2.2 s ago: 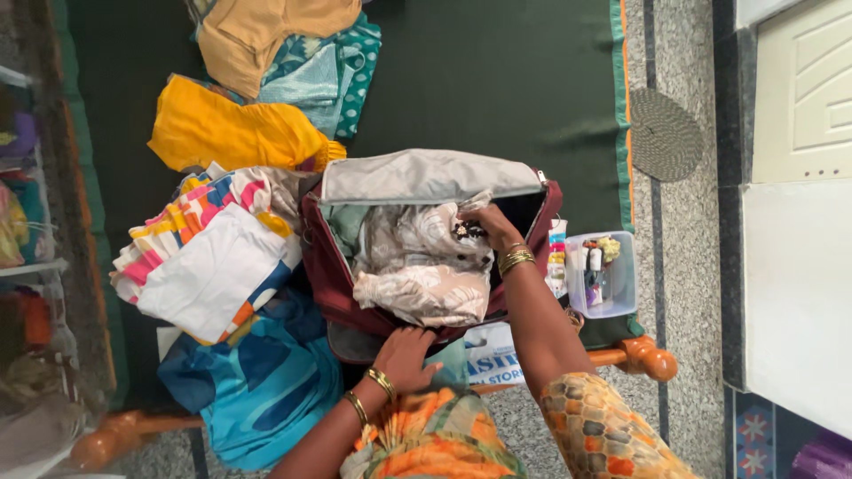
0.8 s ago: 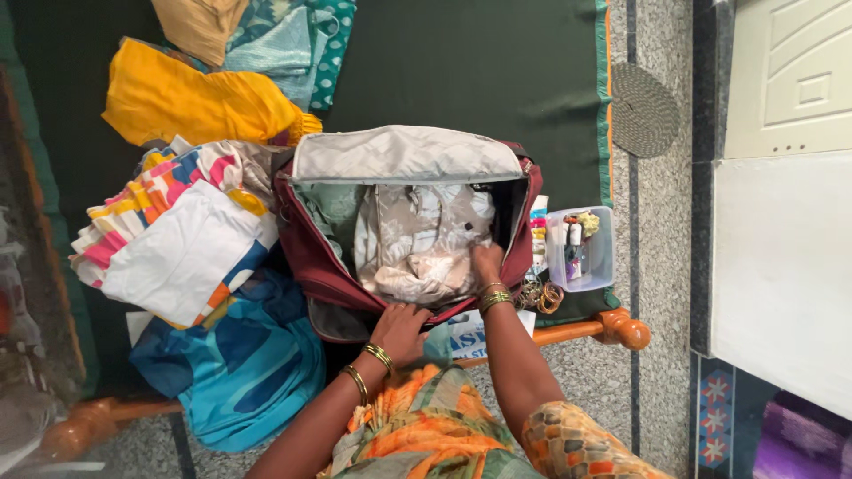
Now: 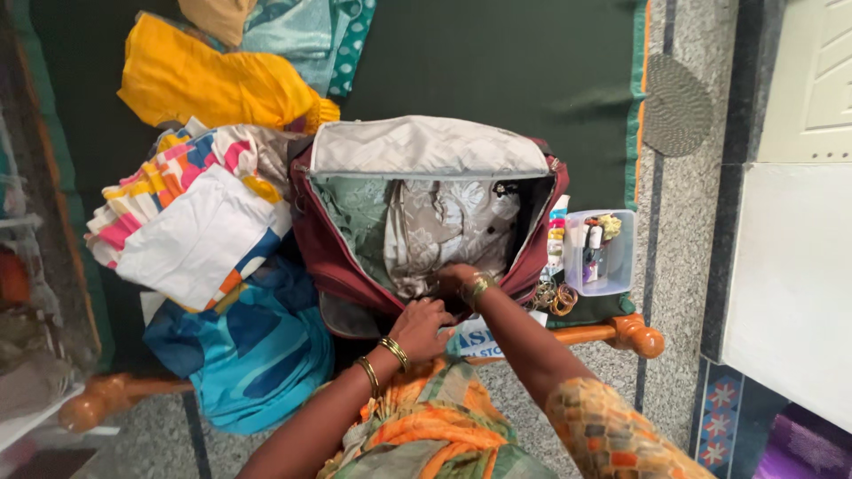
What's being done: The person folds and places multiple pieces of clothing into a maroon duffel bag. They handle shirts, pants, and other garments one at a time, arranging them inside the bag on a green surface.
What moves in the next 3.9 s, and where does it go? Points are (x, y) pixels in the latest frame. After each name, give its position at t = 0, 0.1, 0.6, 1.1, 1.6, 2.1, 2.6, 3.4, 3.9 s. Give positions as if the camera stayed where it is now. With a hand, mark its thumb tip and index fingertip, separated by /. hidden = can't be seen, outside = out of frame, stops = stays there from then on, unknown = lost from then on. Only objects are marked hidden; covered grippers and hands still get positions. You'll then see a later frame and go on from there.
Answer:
beige leaf-print garment: (449, 233) (452, 232) (444, 225) (437, 224) (443, 207) stops
white and multicolored garment: (190, 218) (190, 218) (190, 218) (190, 218) (190, 218) (190, 218) (223, 215) (234, 210) (205, 194)
left hand: (451, 334)/(451, 326) (451, 335)/(452, 325) (453, 337)/(451, 327) (442, 340)/(444, 316) (371, 327)/(371, 310) (349, 338)/(346, 328) (232, 273)/(240, 282) (250, 255)/(248, 281) (208, 255)/(209, 245)
right hand: (434, 296)/(437, 290) (433, 297)/(436, 293) (417, 252)/(437, 189) (410, 226)/(427, 176) (415, 282)/(418, 268) (405, 249)/(413, 247) (368, 279)/(365, 270) (269, 295)/(249, 258) (248, 215)/(240, 196)

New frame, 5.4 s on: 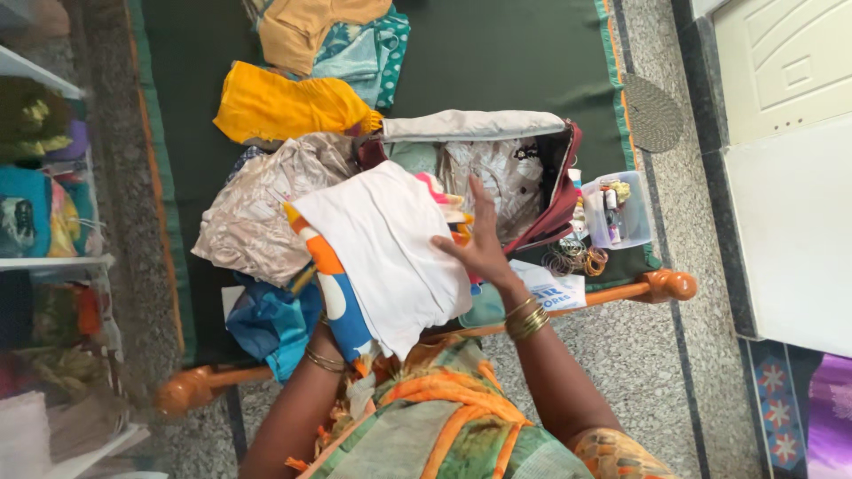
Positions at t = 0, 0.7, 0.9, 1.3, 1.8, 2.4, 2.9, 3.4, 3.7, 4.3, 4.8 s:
white and multicolored garment: (383, 259) (514, 225) (544, 215) (461, 186) (432, 177) (430, 165) (424, 189) (414, 152) (418, 172) (412, 167) (412, 167)
left hand: (331, 243)/(403, 236) (430, 221)/(418, 199) (440, 229)/(435, 202) (415, 263)/(405, 248) (429, 257)/(421, 238) (451, 274)/(445, 252) (449, 278)/(444, 267) (457, 265)/(450, 259) (457, 277)/(448, 268) (377, 283)/(373, 273) (285, 283)/(293, 286)
right hand: (436, 240)/(466, 186) (533, 218)/(517, 219) (544, 204)/(529, 205) (460, 186)/(450, 188) (438, 186)/(439, 188) (446, 193)/(455, 169) (425, 265)/(420, 266) (410, 231)/(391, 171) (411, 214)/(396, 176) (422, 214)/(423, 193) (442, 244)/(439, 251)

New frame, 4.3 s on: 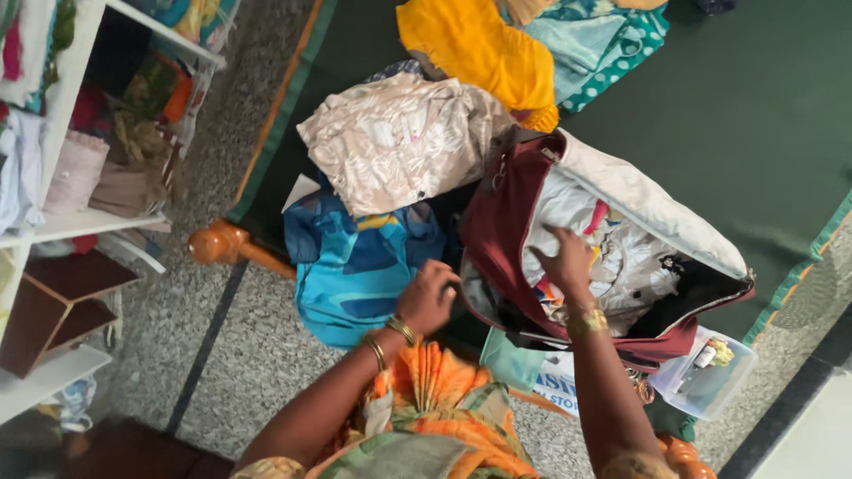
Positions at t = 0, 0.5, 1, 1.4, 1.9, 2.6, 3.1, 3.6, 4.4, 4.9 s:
beige leaf-print shirt: (402, 140) (402, 140) (407, 135) (406, 135) (402, 215) (514, 301) (568, 351) (613, 288) (597, 278) (621, 277)
left hand: (451, 292)/(454, 281) (366, 207)/(370, 212) (373, 181)/(381, 187) (388, 181)/(387, 177) (373, 267)/(379, 264) (382, 268)/(395, 258) (506, 328)/(505, 292) (555, 312)/(547, 295) (547, 316)/(531, 306) (553, 347)/(543, 331)
right hand: (534, 250)/(551, 229) (526, 283)/(518, 284) (593, 288)/(603, 281) (456, 224)/(444, 221) (435, 215)/(439, 205) (512, 321)/(525, 301) (601, 343)/(581, 326) (644, 270)/(633, 258) (641, 224)/(659, 230) (541, 316)/(540, 298)

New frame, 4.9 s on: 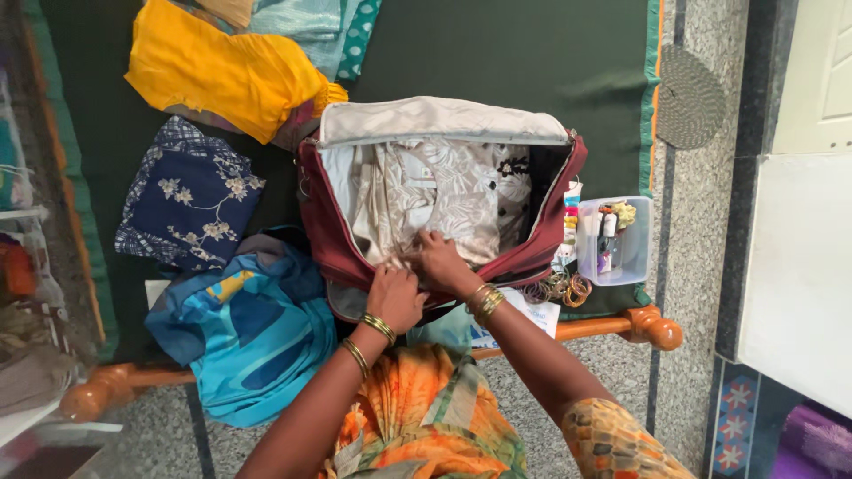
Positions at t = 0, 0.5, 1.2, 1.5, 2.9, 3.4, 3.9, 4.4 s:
beige leaf-print shirt: (426, 202) (428, 205) (427, 204) (436, 199) (429, 180) stops
left hand: (425, 293)/(412, 284) (422, 280)/(413, 281) (434, 272)/(428, 260) (440, 279)/(434, 262) (339, 281)/(340, 278) (270, 282)/(272, 279) (250, 305)/(256, 299) (256, 305)/(261, 301)
right hand: (416, 268)/(407, 254) (423, 278)/(414, 266) (389, 149)/(402, 137) (393, 141)/(400, 131) (425, 208)/(443, 187) (292, 218)/(294, 214) (242, 191)/(254, 195) (220, 187)/(237, 193)

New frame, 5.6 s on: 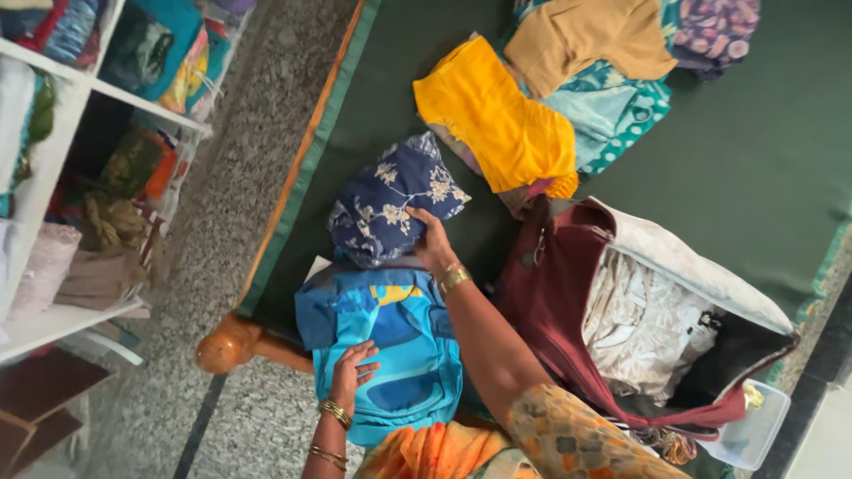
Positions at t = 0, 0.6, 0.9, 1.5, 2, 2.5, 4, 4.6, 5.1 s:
navy floral garment: (397, 202) (515, 409) outside (733, 461) (650, 372) (654, 349) (643, 330) (607, 319) (635, 326)
left hand: (362, 348)/(371, 342) (434, 328)/(448, 327) (541, 465)/(548, 428) (626, 395)/(625, 382) (559, 326)/(543, 282) (576, 328)/(555, 288) (582, 364)/(575, 345) (531, 329)/(557, 298) (565, 381)/(557, 344)
right hand: (409, 212)/(401, 210) (546, 381)/(525, 367) (631, 458)/(603, 439) (729, 433)/(706, 422) (634, 336)/(619, 328) (616, 327)/(647, 314) (597, 326)/(590, 298) (569, 304)/(590, 277) (565, 335)/(596, 305)

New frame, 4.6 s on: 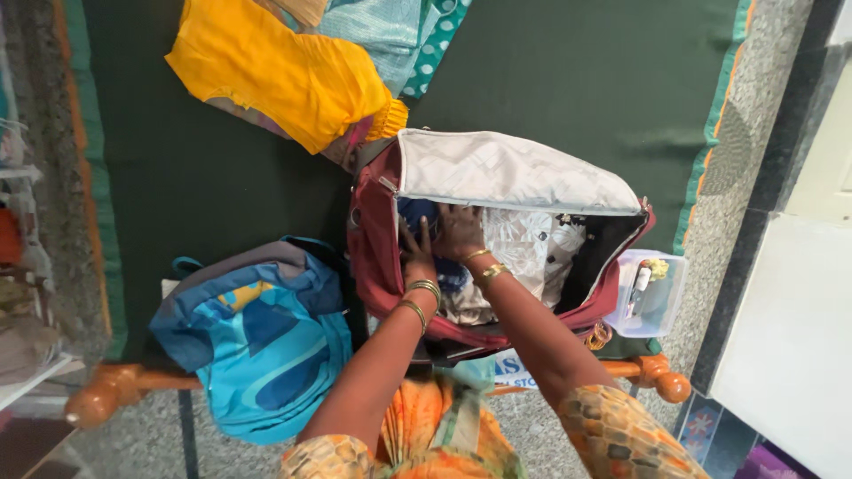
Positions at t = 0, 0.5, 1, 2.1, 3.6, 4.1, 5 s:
navy floral garment: (433, 237) (444, 239) (415, 244) (455, 343) stops
left hand: (411, 261)/(425, 223) (438, 303)/(427, 270) (440, 348)/(433, 323) (375, 428)/(363, 391) (150, 392)/(166, 361) (88, 297)/(109, 273) (172, 222)/(187, 193)
right hand: (426, 228)/(440, 192) (426, 260)/(443, 221) (411, 277)/(418, 226) (507, 337)/(508, 324) (298, 343)/(307, 329) (256, 395)/(264, 382) (319, 310)/(314, 306)

